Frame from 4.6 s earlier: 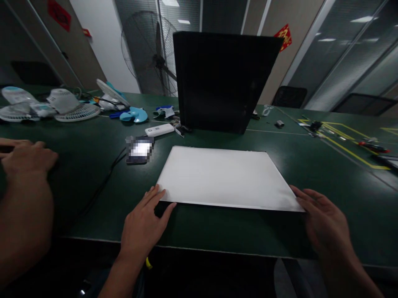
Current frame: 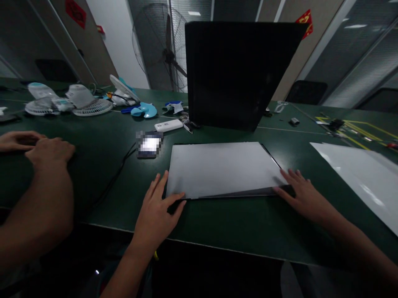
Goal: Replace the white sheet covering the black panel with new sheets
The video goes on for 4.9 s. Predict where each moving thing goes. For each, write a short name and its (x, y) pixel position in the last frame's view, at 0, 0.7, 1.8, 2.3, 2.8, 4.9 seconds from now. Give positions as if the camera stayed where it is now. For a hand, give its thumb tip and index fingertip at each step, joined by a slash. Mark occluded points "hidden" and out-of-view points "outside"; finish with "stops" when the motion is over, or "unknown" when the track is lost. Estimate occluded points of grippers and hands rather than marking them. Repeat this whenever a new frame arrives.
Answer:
matte white sheet: (223, 168) (224, 171) (230, 177) (230, 177) (230, 177) hidden
matte white sheet: hidden hidden hidden hidden (361, 174) (228, 175)
left hand: (181, 200)/(183, 195) (184, 202)/(181, 199) (183, 198)/(176, 183) (182, 199)/(177, 187) stops
right hand: (275, 190)/(276, 174) (285, 215)/(288, 198) unknown

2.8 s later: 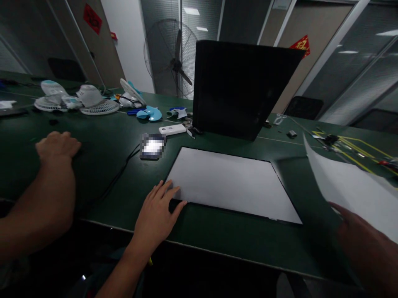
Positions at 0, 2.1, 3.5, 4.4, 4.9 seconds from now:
matte white sheet: (351, 186) (229, 181) hidden hidden hidden
matte white sheet: hidden (300, 176) (229, 181) stops
glossy white sheet: hidden (362, 195) (362, 195) (328, 176) (314, 168)
right hand: (331, 227)/(323, 202) (315, 223)/(302, 205) (314, 206)/(297, 199) unknown

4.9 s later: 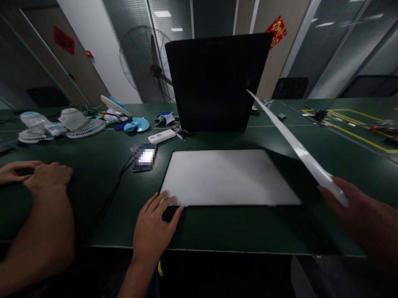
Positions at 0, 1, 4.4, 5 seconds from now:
black flat panel: hidden hidden (301, 192) (243, 187)
glossy white sheet: (298, 149) (228, 176) (350, 194) (297, 187)
left hand: (178, 207)/(175, 198) (179, 205)/(166, 188) (297, 175)/(291, 176) (208, 182)/(207, 183)
right hand: (324, 201)/(325, 183) (294, 206)/(276, 197) (317, 198)/(308, 183) unknown

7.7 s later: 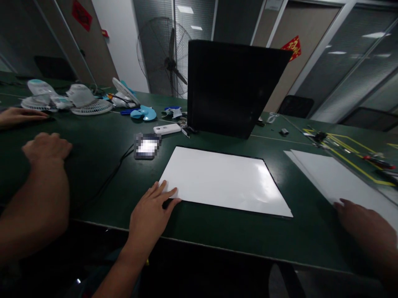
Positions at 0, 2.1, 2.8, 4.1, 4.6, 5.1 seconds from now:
matte white sheet: hidden hidden (335, 183) (335, 183) (319, 181) (311, 181)
matte white sheet: hidden (341, 186) (220, 173) (224, 178) stops
matte white sheet: (342, 182) (223, 178) hidden hidden hidden hidden
left hand: (177, 199)/(176, 189) (178, 199)/(173, 189) (177, 199)/(173, 190) (178, 199)/(168, 185) stops
right hand: (339, 205)/(338, 208) (344, 222)/(360, 221) (274, 212)/(267, 196) unknown

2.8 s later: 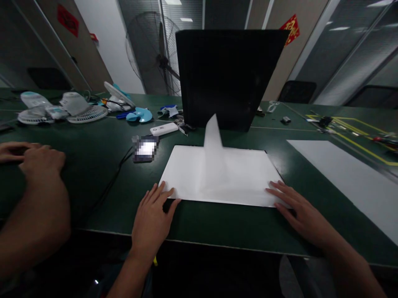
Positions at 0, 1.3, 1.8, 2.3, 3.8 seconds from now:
matte white sheet: (348, 174) (348, 174) (328, 171) (317, 170) (223, 173)
left hand: (178, 200)/(174, 191) (179, 200)/(168, 187) (178, 199)/(169, 186) (177, 200)/(167, 186) (178, 199)/(165, 186)

